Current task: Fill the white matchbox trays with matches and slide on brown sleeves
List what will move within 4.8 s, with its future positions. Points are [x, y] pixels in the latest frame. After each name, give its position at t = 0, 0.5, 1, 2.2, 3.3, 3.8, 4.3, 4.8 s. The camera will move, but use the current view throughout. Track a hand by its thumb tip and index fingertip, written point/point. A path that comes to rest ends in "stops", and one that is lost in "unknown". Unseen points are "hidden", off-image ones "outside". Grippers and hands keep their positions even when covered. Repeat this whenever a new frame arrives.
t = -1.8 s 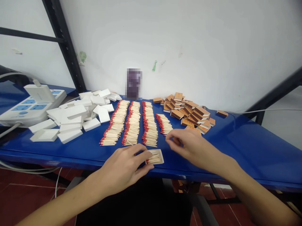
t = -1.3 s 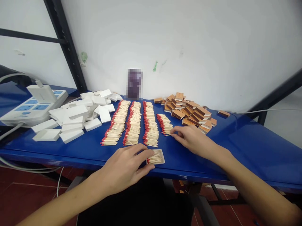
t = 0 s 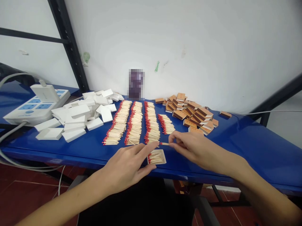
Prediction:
red-tipped match: hidden [168, 133] [169, 134] [154, 157] hidden hidden hidden hidden
red-tipped match: hidden hidden hidden hidden hidden [168, 134] [169, 136] [155, 155]
left hand: [154, 164]/[158, 144] [153, 164]/[154, 157] [153, 164]/[154, 158] [153, 165]/[153, 158] [153, 165]/[154, 155] [154, 166]/[156, 153] stops
right hand: [170, 144]/[173, 148] [175, 135]/[174, 136] [173, 133]/[173, 135] [160, 157]/[162, 162] [172, 137]/[172, 139] [173, 133]/[172, 136] [174, 136]/[176, 140] [161, 155]/[164, 157]

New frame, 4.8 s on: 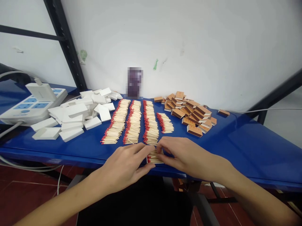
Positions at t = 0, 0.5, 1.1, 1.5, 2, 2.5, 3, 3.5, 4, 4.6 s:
red-tipped match: hidden [167, 132] [167, 137] [154, 155] hidden hidden hidden hidden hidden hidden
red-tipped match: hidden hidden hidden [170, 135] [169, 134] [163, 142] hidden hidden hidden hidden
left hand: [153, 164]/[155, 150] [152, 163]/[153, 158] [153, 164]/[156, 148] [153, 163]/[154, 156] [153, 164]/[154, 155] [153, 164]/[156, 146] [153, 164]/[155, 153] [153, 163]/[155, 153] [153, 165]/[156, 148] [153, 164]/[155, 154]
right hand: [160, 154]/[163, 156] [172, 132]/[172, 134] [172, 138]/[174, 142] [159, 155]/[162, 158] [174, 133]/[174, 134] [168, 142]/[171, 145] [172, 135]/[172, 138] [172, 132]/[174, 135] [170, 141]/[171, 143] [172, 139]/[170, 141]

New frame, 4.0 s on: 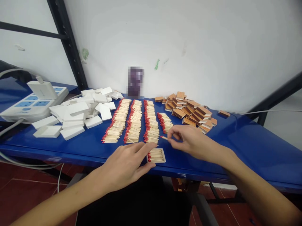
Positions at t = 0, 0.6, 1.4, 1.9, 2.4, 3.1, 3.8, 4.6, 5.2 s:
red-tipped match: hidden hidden [166, 137] [166, 137] [157, 149] hidden hidden hidden hidden
left hand: [153, 164]/[156, 147] [153, 164]/[155, 153] [153, 164]/[158, 144] [153, 163]/[155, 151] [154, 163]/[158, 144] [154, 163]/[157, 146] [153, 163]/[154, 157] stops
right hand: [170, 141]/[171, 143] [172, 138]/[170, 141] [169, 143]/[172, 146] [172, 137]/[172, 138] [165, 148]/[168, 154] [173, 133]/[174, 137] [173, 133]/[172, 135] [171, 130]/[168, 131] [171, 131]/[170, 133]

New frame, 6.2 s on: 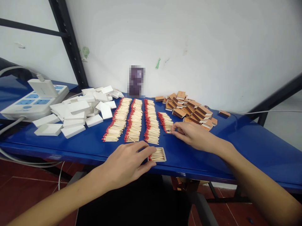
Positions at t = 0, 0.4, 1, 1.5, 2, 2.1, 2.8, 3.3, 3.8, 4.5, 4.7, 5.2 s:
white matchbox tray: [157, 154] [157, 155] [157, 155] [157, 155] [157, 155] [155, 156] [156, 156] [158, 155] [156, 155] [154, 158] [147, 164] hidden
brown matchbox sleeve: [195, 130] [195, 130] [195, 130] [195, 130] [195, 130] [195, 130] [195, 130] [188, 139] [173, 156] [167, 157] [157, 163] [157, 165]
red-tipped match: [169, 132] [169, 135] [170, 135] [170, 136] [158, 150] hidden hidden hidden hidden hidden hidden hidden
left hand: [154, 162]/[155, 154] [154, 162]/[154, 154] [154, 163]/[154, 154] [154, 163]/[155, 154] [154, 162]/[157, 143] [154, 162]/[157, 143] [155, 163]/[153, 154] [155, 164]/[155, 152] [154, 164]/[156, 150] [155, 169]/[158, 150] [158, 182]/[161, 153] [159, 188]/[157, 153]
right hand: [173, 132]/[175, 136] [173, 136]/[175, 138] [173, 135]/[168, 133] [172, 135]/[173, 137] [164, 151]/[165, 152] [161, 158]/[163, 158] [160, 153]/[162, 157] [187, 144]/[181, 138] [171, 161]/[167, 150] [166, 165]/[161, 153] [158, 175]/[153, 163] [160, 174]/[153, 169]

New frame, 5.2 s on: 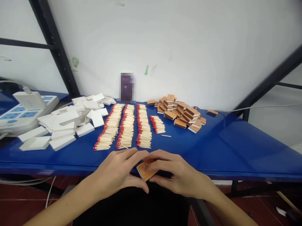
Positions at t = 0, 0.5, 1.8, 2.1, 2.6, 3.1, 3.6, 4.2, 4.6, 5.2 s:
brown matchbox sleeve: [148, 170] [225, 102] hidden [213, 111] stops
white matchbox tray: [98, 120] [98, 120] [98, 120] [97, 119] [104, 113] [137, 194] [148, 193] [153, 209] [153, 203] [148, 196]
red-tipped match: [124, 146] [124, 146] [124, 146] [124, 146] [124, 146] [124, 146] [124, 146] [123, 151] [120, 153] [141, 130]
left hand: [151, 194]/[149, 158] [145, 180]/[147, 154] [93, 119]/[94, 113] [98, 120]/[102, 115] [107, 118]/[109, 105] [150, 204]/[146, 189] outside/[157, 204] [148, 215]/[162, 208] [149, 214]/[165, 212] [148, 213]/[153, 195]
right hand: [151, 180]/[144, 175] [221, 101]/[221, 101] [206, 102]/[207, 104] [196, 116]/[198, 120] [171, 135]/[170, 136] [160, 135]/[161, 136] [129, 150]/[134, 150] [129, 151]/[133, 153] [123, 151]/[129, 152] [142, 133]/[145, 136]

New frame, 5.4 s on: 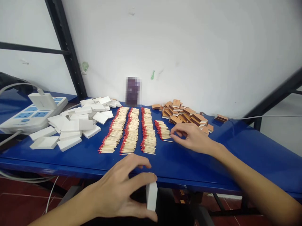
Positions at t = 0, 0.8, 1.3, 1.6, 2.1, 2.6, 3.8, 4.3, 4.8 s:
white matchbox tray: [151, 195] [165, 171] [162, 169] [163, 169] [163, 168] [162, 168] [162, 165] [161, 164] [159, 163]
red-tipped match: [168, 141] [166, 140] [163, 143] [165, 144] [165, 143] [165, 143] [165, 144] [166, 144] [161, 165]
left hand: [158, 215]/[156, 180] [159, 177]/[158, 164] [158, 176]/[156, 162] [157, 175]/[156, 160] [157, 175]/[156, 157] [156, 173]/[156, 160] [155, 172]/[154, 158] [156, 171]/[154, 157] [156, 169]/[154, 159]
right hand: [171, 136]/[171, 137] [169, 140]/[170, 142] [167, 145]/[172, 145] [168, 142]/[169, 145] [168, 142]/[170, 145] [168, 142]/[171, 145] [169, 146]/[172, 148] [169, 145]/[171, 147] [168, 166]/[167, 166]

